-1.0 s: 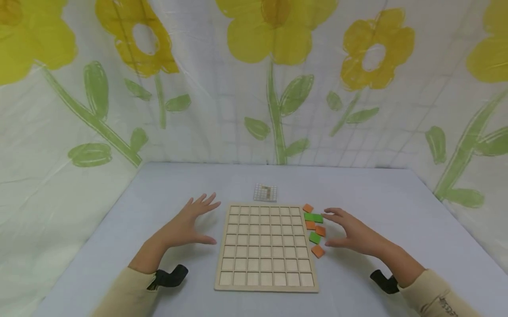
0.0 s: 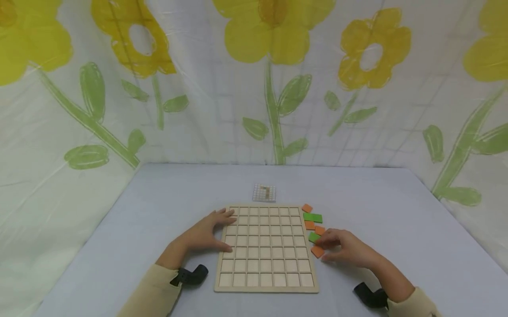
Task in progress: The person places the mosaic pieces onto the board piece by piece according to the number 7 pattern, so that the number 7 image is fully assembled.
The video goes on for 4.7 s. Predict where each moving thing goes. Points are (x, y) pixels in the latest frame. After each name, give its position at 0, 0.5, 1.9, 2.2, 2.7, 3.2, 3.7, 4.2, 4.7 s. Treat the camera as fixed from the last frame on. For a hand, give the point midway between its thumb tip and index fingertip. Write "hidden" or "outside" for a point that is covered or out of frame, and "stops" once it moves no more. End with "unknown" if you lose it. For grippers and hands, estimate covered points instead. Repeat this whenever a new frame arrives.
orange square mosaic tile: (317, 252) (317, 253) (282, 221) (270, 217) (256, 212) (252, 217) stops
right hand: (314, 252) (314, 255) (280, 224) (268, 218) (253, 213) (248, 217) (250, 219) stops

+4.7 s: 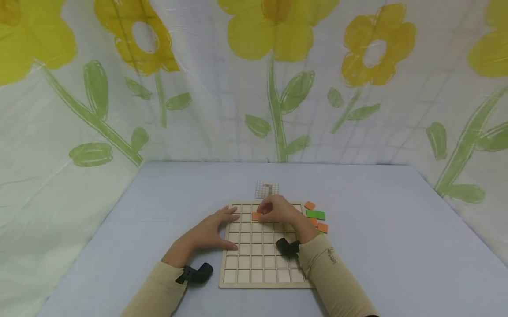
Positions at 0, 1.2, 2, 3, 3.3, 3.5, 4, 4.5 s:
green square mosaic tile: (317, 235) (317, 235) (317, 235) (318, 235) (318, 234) (318, 234) (314, 227) (298, 217)
right hand: (253, 217) (290, 212) (314, 227) (318, 238) (318, 238) (318, 236) (314, 228) (298, 217)

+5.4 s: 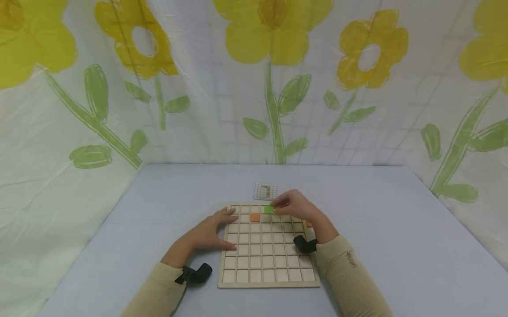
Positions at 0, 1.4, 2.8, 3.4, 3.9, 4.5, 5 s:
right hand: (268, 210) (264, 218) (284, 209) (306, 211) (315, 220) (318, 225) (318, 226)

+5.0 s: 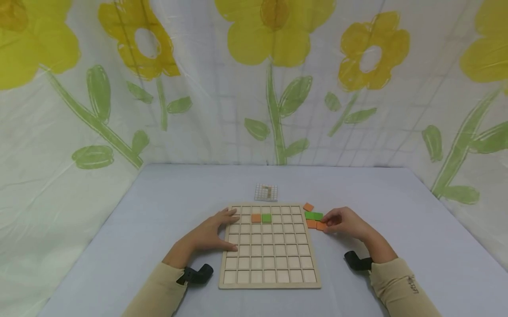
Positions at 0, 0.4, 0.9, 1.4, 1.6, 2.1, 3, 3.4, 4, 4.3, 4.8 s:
orange square mosaic tile: (322, 226) (322, 226) (321, 222) (309, 215) (303, 213) (291, 211) (275, 213) (276, 217) stops
right hand: (319, 227) (320, 228) (319, 223) (308, 216) (303, 214) (289, 212) (275, 213) stops

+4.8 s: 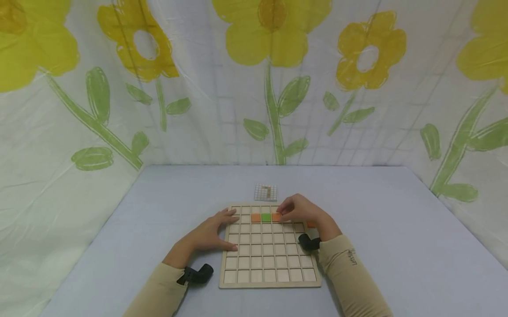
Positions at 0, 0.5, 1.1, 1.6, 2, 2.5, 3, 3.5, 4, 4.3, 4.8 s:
green square mosaic tile: (318, 216) (318, 216) (318, 216) (318, 216) (318, 216) (318, 216) (315, 214) (307, 214) (294, 215) (286, 217) (278, 219)
right hand: (275, 217) (285, 213) (310, 210) (316, 215) (316, 216) (317, 217) (314, 215) (305, 216) (293, 216) (285, 217) (277, 219)

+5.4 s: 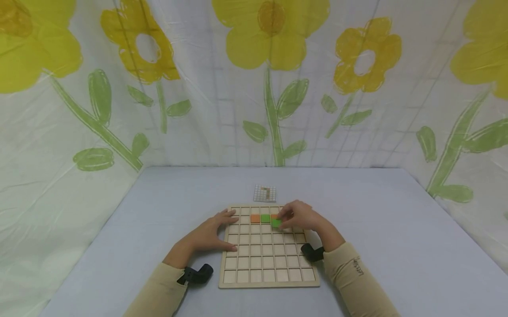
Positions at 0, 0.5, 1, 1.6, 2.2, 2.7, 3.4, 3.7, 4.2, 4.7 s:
orange square mosaic tile: (310, 225) (310, 225) (310, 225) (310, 225) (310, 225) (310, 225) (311, 224) (311, 224) (307, 224) (294, 228)
right hand: (275, 225) (275, 228) (276, 228) (289, 221) (303, 223) (306, 224) (308, 225) (309, 225) (304, 224) (292, 228)

